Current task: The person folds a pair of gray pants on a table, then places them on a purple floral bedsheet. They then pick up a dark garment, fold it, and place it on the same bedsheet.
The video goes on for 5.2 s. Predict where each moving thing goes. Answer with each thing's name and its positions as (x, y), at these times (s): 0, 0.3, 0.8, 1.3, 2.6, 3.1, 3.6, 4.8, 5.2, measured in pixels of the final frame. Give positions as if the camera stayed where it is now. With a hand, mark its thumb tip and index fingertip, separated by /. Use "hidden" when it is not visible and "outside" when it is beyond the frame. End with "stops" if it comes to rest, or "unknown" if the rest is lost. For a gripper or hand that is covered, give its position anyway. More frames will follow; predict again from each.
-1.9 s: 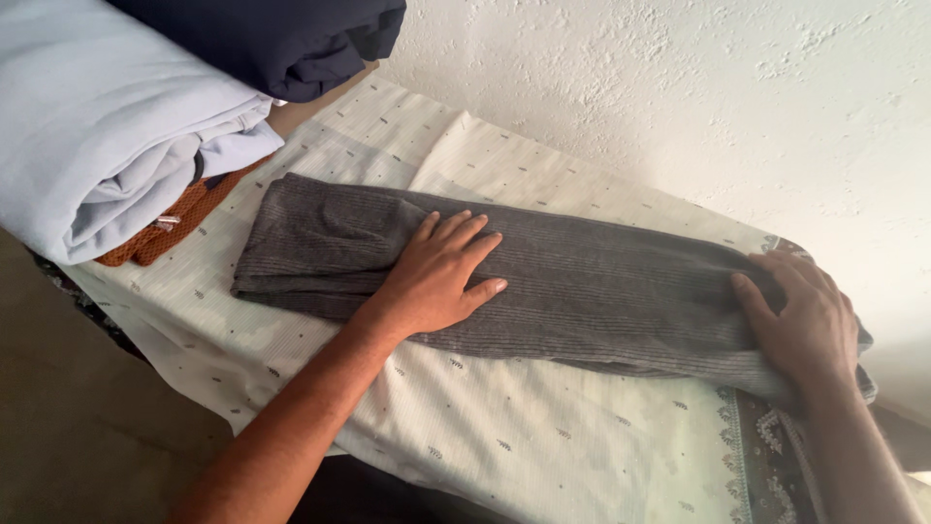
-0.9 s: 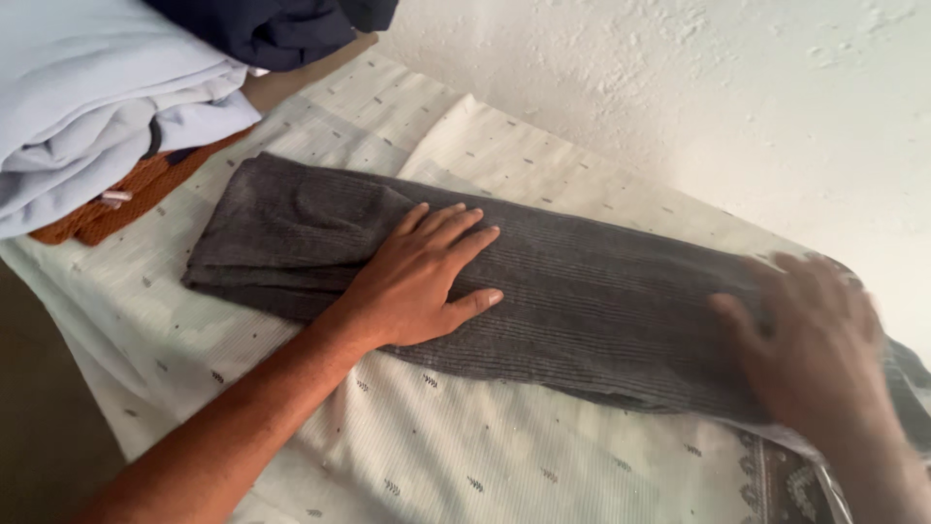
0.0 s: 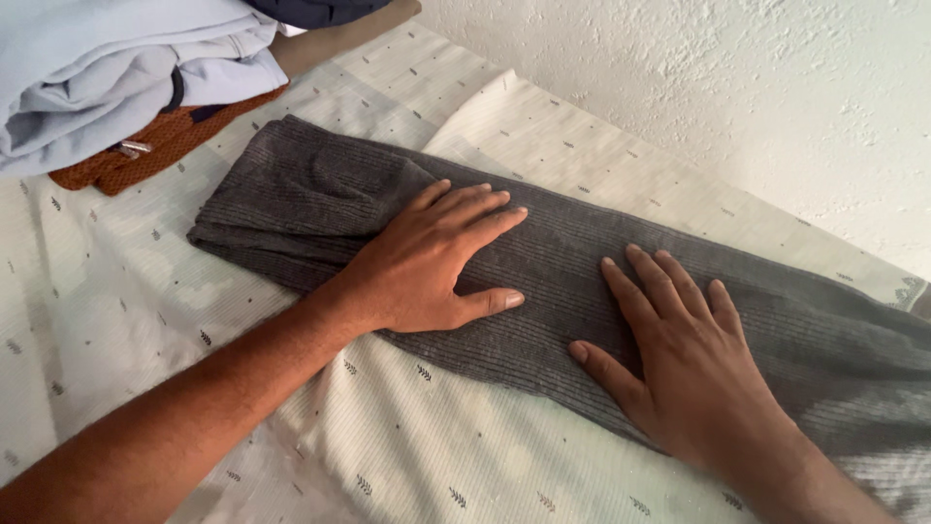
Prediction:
left hand: (515, 301)/(514, 208) (513, 300)/(514, 210) (520, 307)/(520, 214) (525, 303)/(524, 213) (508, 317)/(518, 225) (492, 323)/(508, 244) (491, 323)/(512, 242) (318, 273)/(294, 197) (291, 236)/(264, 172)
right hand: (578, 352)/(611, 260) (579, 349)/(611, 256) (582, 350)/(613, 258) (586, 351)/(616, 263) (602, 340)/(627, 262) (611, 333)/(635, 264) (597, 329)/(626, 258) (438, 352)/(490, 242) (365, 364)/(411, 245)

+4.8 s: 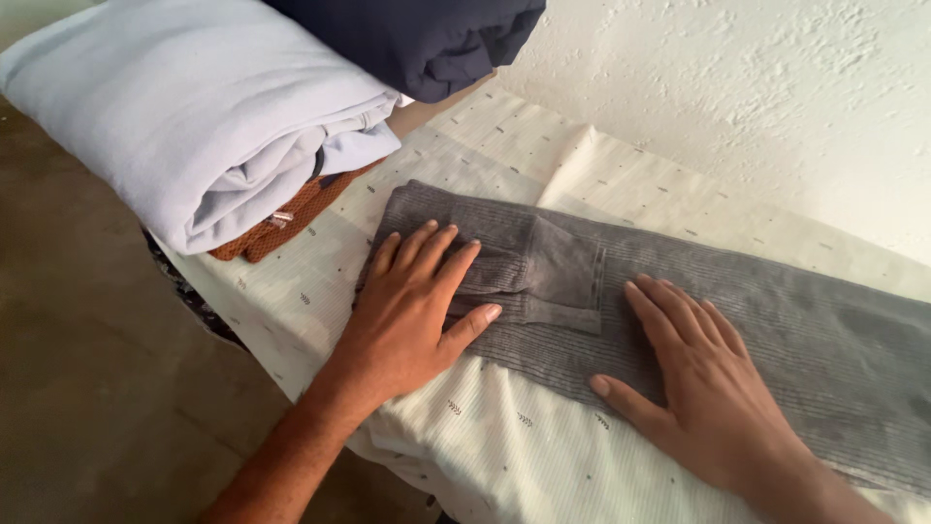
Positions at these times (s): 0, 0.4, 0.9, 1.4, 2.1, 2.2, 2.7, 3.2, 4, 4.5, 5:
gray corduroy pants: (720, 346) (720, 346) (732, 356) (732, 356) (694, 337) (693, 341) (682, 328) (682, 328) (682, 328) (666, 313) (673, 319)
left hand: (492, 309)/(462, 243) (475, 277)/(443, 223) (419, 259)/(403, 207) (420, 225)/(393, 171) (373, 195)/(368, 160) (387, 196)/(375, 164) (575, 317)/(580, 259) (573, 332)/(571, 265) (712, 401)/(725, 323) (706, 389)/(716, 316) (718, 399)/(728, 317)
right hand: (597, 379)/(632, 281) (539, 388)/(570, 284) (538, 383)/(570, 281) (539, 382)/(568, 283) (521, 394)/(548, 302) (522, 395)/(546, 300) (527, 394)/(566, 294) (632, 368)/(640, 289) (879, 346)/(918, 321) outside (861, 313)/(891, 277)

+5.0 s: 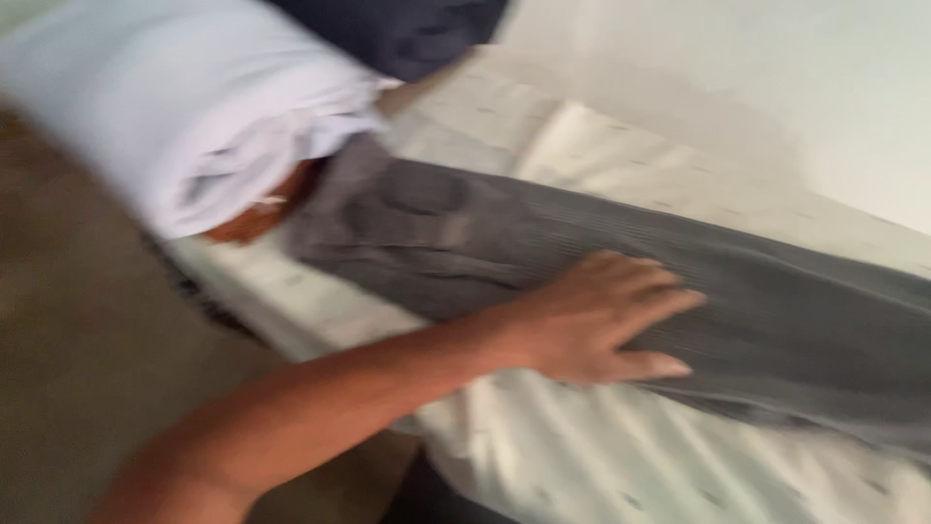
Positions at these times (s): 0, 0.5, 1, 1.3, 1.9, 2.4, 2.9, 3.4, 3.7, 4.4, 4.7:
left hand: (676, 372)/(692, 293) (666, 373)/(685, 293) (547, 303)/(542, 215) (527, 305)/(517, 221) (528, 305)/(522, 218) (495, 276)/(512, 197) (414, 241)/(404, 187) (385, 220)/(373, 179) (384, 220)/(361, 174) (373, 217)/(349, 179) (373, 219)/(367, 189)
right hand: (832, 287)/(864, 251) (681, 336)/(694, 267) (674, 329)/(692, 264) (673, 329)/(693, 266) (547, 320)/(560, 231) (507, 297)/(512, 225) (505, 295)/(509, 226) (511, 290)/(505, 259) (513, 285)/(514, 274) stops

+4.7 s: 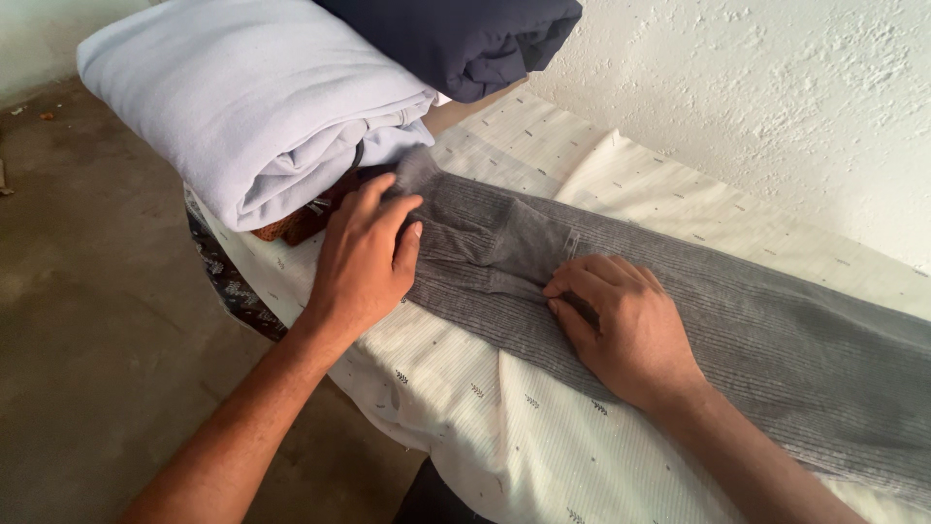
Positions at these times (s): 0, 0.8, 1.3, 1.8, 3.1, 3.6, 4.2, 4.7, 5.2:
gray corduroy pants: (673, 326) (674, 327) (676, 326) (675, 328) (672, 324) (696, 337) (724, 337) (749, 349) (751, 347)
left hand: (416, 229)/(412, 200) (399, 225)/(390, 208) (403, 224)/(382, 177) (399, 222)/(382, 167) (580, 220)/(599, 174) (659, 254)/(675, 199) (606, 207)/(604, 188) (608, 230)/(616, 195) (595, 208)/(611, 177)
right hand: (554, 306)/(556, 297) (552, 307)/(556, 297) (551, 308)/(557, 297) (547, 308)/(554, 281) (702, 206)/(607, 221) (690, 231)/(636, 241) (742, 239)/(734, 265) (746, 298)/(786, 300) (745, 304)/(810, 261)

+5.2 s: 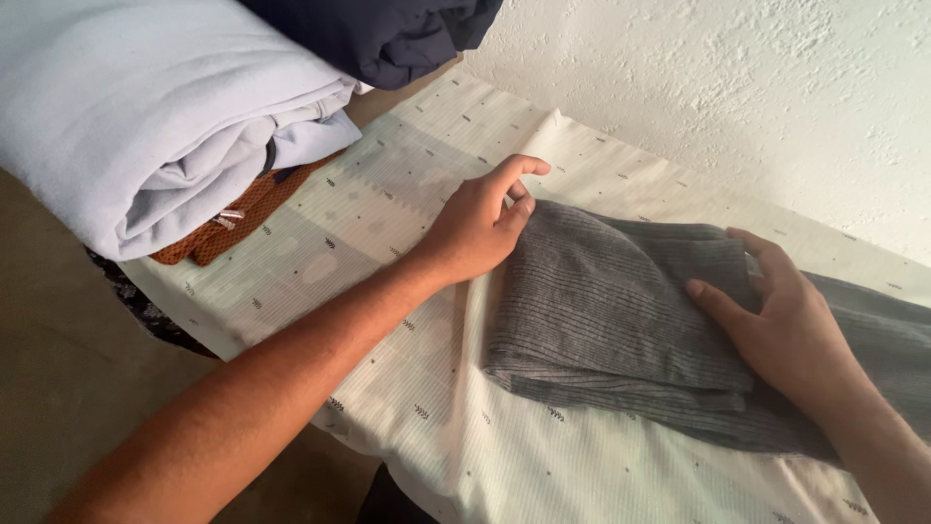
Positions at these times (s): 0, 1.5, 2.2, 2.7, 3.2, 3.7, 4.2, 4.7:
gray corduroy pants: (698, 335) (723, 346) (723, 346) (723, 346) (723, 346) (723, 346) (723, 346) (732, 344)
left hand: (533, 205)/(547, 170) (544, 388)/(600, 249) (548, 386)/(602, 248) (552, 387)/(603, 250) (553, 383)/(604, 249) (555, 385)/(604, 250) (584, 341)/(613, 227) (496, 267)/(552, 235)
right hand: (690, 292)/(750, 241) (664, 351)/(701, 247) (652, 363)/(680, 262) (648, 366)/(677, 255) (653, 365)/(675, 261) (650, 368)/(673, 250) (649, 373)/(664, 265) (653, 411)/(667, 273)

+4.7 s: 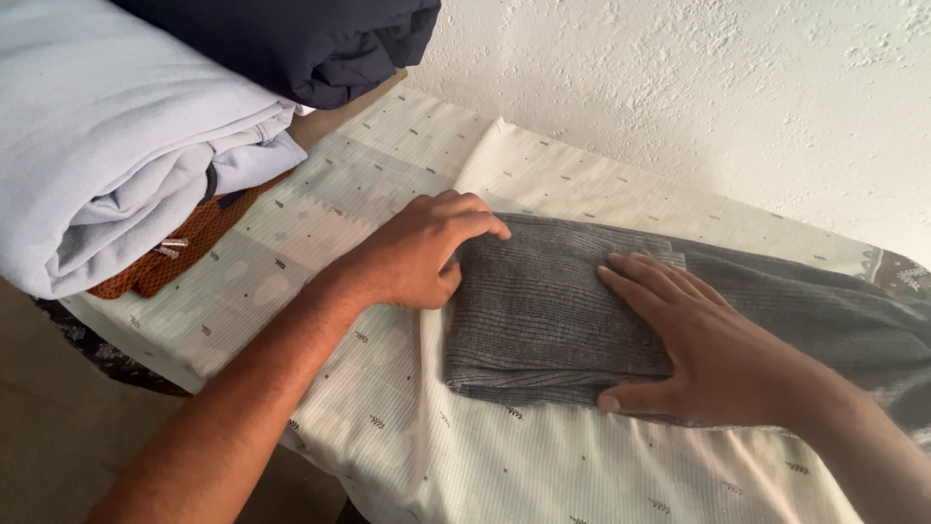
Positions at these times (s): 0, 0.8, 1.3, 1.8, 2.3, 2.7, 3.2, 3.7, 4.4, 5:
gray corduroy pants: (669, 327) (677, 329) (677, 333) (666, 318) (600, 321) (587, 312) (585, 289) (582, 286) stops
left hand: (445, 273)/(497, 239) (497, 227)/(524, 205) (496, 228)/(517, 209) (461, 178)/(469, 130) (402, 224)/(433, 183) (430, 209)/(415, 170) (401, 202)/(380, 157) (576, 372)/(581, 330) (581, 341)/(558, 357) (542, 371)/(572, 364)
right hand: (601, 398)/(607, 266) (574, 416)/(593, 254) (540, 386)/(565, 267) (552, 284)/(529, 220) (481, 332)/(505, 242) (726, 294)/(743, 268) (751, 266)/(780, 226) (652, 387)/(639, 339) (704, 361)/(699, 350) (719, 408)/(706, 371)

